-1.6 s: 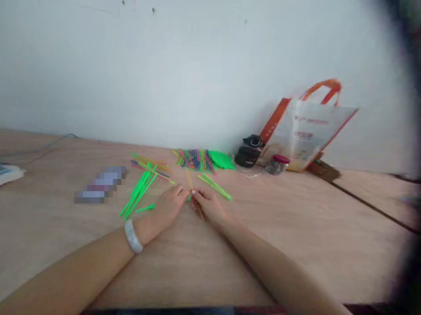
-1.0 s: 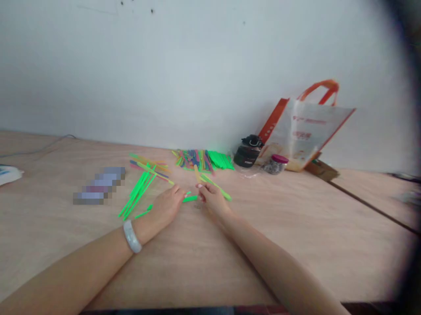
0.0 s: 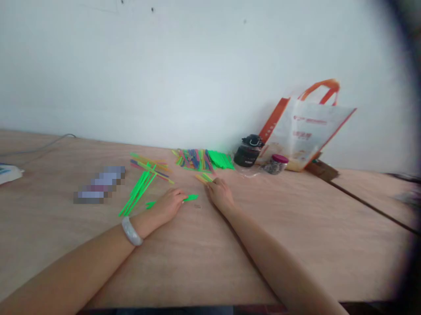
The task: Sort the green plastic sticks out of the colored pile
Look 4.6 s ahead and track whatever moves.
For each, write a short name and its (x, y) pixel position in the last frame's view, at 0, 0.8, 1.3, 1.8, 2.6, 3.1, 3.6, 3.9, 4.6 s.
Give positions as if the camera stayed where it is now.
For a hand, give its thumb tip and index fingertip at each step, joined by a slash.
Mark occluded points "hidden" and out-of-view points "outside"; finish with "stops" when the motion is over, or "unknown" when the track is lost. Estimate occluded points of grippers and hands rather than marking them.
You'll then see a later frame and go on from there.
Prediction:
yellow propeller blade: (159, 174) (164, 174) (194, 196) (194, 197) (206, 182) hidden hidden hidden hidden
green plastic stick: (141, 195) (148, 187) (162, 203) (161, 207) (168, 206) (169, 203) hidden hidden hidden
blue propeller blade: (149, 169) (149, 169) (149, 169) (149, 169) (149, 169) (149, 169) (149, 169) (149, 169) (173, 174)
green plastic stick: hidden hidden (125, 203) (125, 203) (125, 203) (125, 203) (125, 203) (133, 198) (155, 186)
left hand: (183, 200)/(191, 200) (160, 181)/(161, 177) (185, 199)/(188, 198) (185, 199)/(185, 200) (188, 202)/(194, 202) (180, 201)/(189, 197) (159, 182)/(161, 181) unknown
right hand: (209, 186)/(207, 188) (199, 194)/(198, 197) (190, 192)/(190, 200) (189, 194)/(190, 200) (207, 184)/(205, 187) (208, 187)/(206, 190) (203, 189)/(202, 191) (201, 190)/(200, 192) (196, 190)/(191, 190)

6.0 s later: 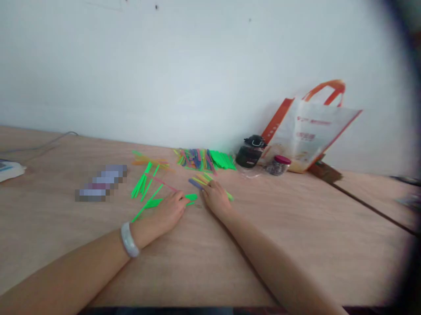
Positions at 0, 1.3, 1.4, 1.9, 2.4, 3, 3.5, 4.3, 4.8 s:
pink propeller blade: (166, 185) (191, 191) (191, 191) (191, 192) (214, 179) (208, 184) hidden hidden hidden
green plastic stick: (147, 203) (162, 207) (161, 207) (161, 207) (168, 201) (168, 204) hidden hidden hidden
orange propeller blade: hidden hidden hidden hidden (159, 164) (159, 164) (159, 164) (199, 177) (195, 192)
green plastic stick: (150, 184) (150, 184) (150, 184) (150, 184) (150, 184) (150, 184) (150, 184) (179, 184) (165, 203)
left hand: (184, 205)/(190, 206) (186, 198)/(187, 199) (184, 197)/(187, 198) (187, 197)/(186, 199) (185, 195)/(185, 201) (184, 204)/(189, 198) (187, 203)/(194, 198) (175, 189)/(184, 181) (187, 197)/(189, 197)
right hand: (205, 190)/(202, 190) (190, 192)/(191, 200) (190, 193)/(192, 201) (190, 191)/(192, 200) (211, 177)/(207, 183) (206, 188)/(203, 180) (208, 187)/(206, 180) (208, 179)/(200, 185) (192, 191)/(190, 196)

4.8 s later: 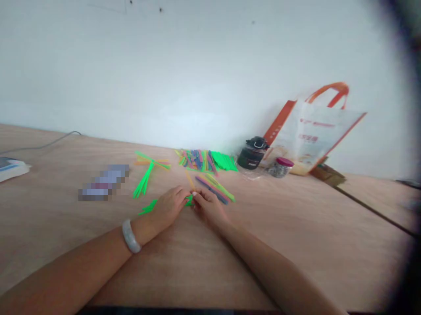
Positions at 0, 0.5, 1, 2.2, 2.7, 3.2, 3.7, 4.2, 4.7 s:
orange propeller blade: (195, 193) (194, 195) (216, 183) hidden hidden hidden hidden hidden hidden
green propeller blade: (149, 159) (149, 159) (149, 159) (149, 159) (187, 171) (192, 193) (193, 195) (216, 182) hidden
green plastic stick: hidden hidden hidden hidden (169, 180) (164, 205) (163, 206) (163, 206) (169, 204)
left hand: (188, 199)/(190, 198) (188, 198)/(189, 201) (188, 204)/(194, 204) (150, 178)/(151, 173) (166, 182)/(173, 176) (187, 199)/(189, 199) (186, 197)/(186, 201) (187, 196)/(186, 200) (187, 207)/(189, 198)
right hand: (192, 193)/(190, 198) (191, 194)/(189, 200) (217, 182)/(213, 183) (192, 204)/(186, 197) (206, 184)/(199, 185) (190, 194)/(191, 203) (190, 194)/(193, 203) (215, 178)/(212, 184) (217, 184)/(216, 187)

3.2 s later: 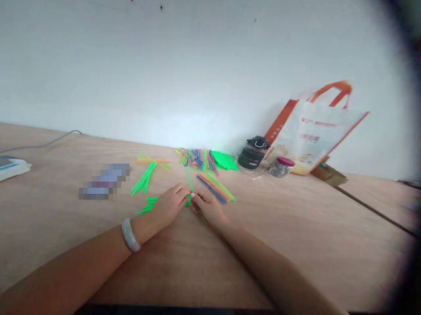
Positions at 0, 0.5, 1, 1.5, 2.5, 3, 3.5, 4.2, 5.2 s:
green propeller blade: (193, 192) (193, 193) (217, 181) hidden hidden hidden hidden hidden hidden
orange propeller blade: hidden hidden hidden (153, 165) (153, 165) (202, 192) (195, 195) (207, 182) hidden
green plastic stick: hidden hidden hidden hidden hidden (178, 193) (165, 205) stops
left hand: (187, 198)/(189, 198) (187, 196)/(186, 200) (187, 194)/(187, 199) (188, 206)/(190, 197) (149, 177)/(150, 173) (179, 193)/(185, 190) (186, 197)/(187, 200) (185, 202)/(194, 200) (186, 202)/(189, 196)
right hand: (191, 193)/(191, 201) (191, 193)/(193, 202) (216, 177)/(212, 183) (218, 183)/(217, 186) (195, 198)/(191, 194) (202, 184)/(197, 192) (191, 193)/(191, 201) (207, 187)/(204, 184) (201, 193)/(199, 196)

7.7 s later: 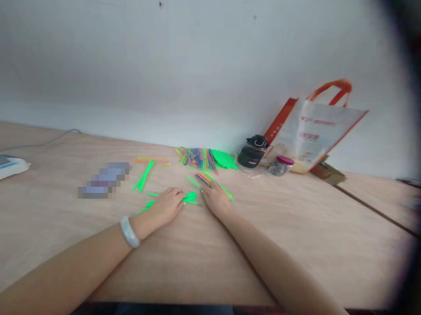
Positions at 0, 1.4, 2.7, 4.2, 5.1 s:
orange propeller blade: (151, 160) (151, 160) (192, 191) (199, 188) hidden
green plastic stick: (145, 177) hidden (164, 203) (166, 203) hidden
left hand: (184, 202)/(188, 197) (146, 179)/(152, 171) (188, 198)/(187, 198) (182, 202)/(188, 193) (154, 179)/(153, 176)
right hand: (205, 190)/(200, 185) (200, 195)/(199, 198) (191, 194)/(187, 197) (201, 191)/(199, 192) (200, 196)/(196, 197)

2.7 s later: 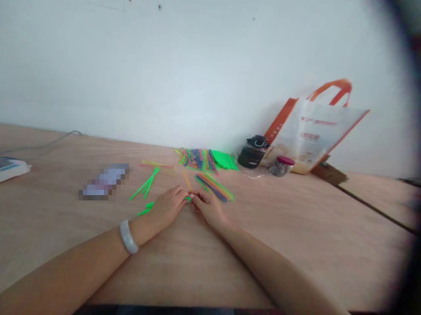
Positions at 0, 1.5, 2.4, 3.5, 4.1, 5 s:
orange propeller blade: (192, 192) (200, 189) hidden hidden hidden hidden
yellow propeller blade: (160, 169) (160, 169) (160, 169) (194, 195) (198, 191) (202, 187)
green plastic stick: (143, 186) (143, 186) (149, 185) (162, 206) (165, 205) (167, 204)
left hand: (188, 199)/(187, 199) (182, 204)/(188, 194) (153, 181)/(153, 177) (186, 198)/(186, 201) (186, 199)/(190, 199) (183, 200)/(186, 191)
right hand: (191, 195)/(187, 198) (201, 192)/(199, 192) (200, 197)/(196, 198) (190, 194)/(192, 202) unknown

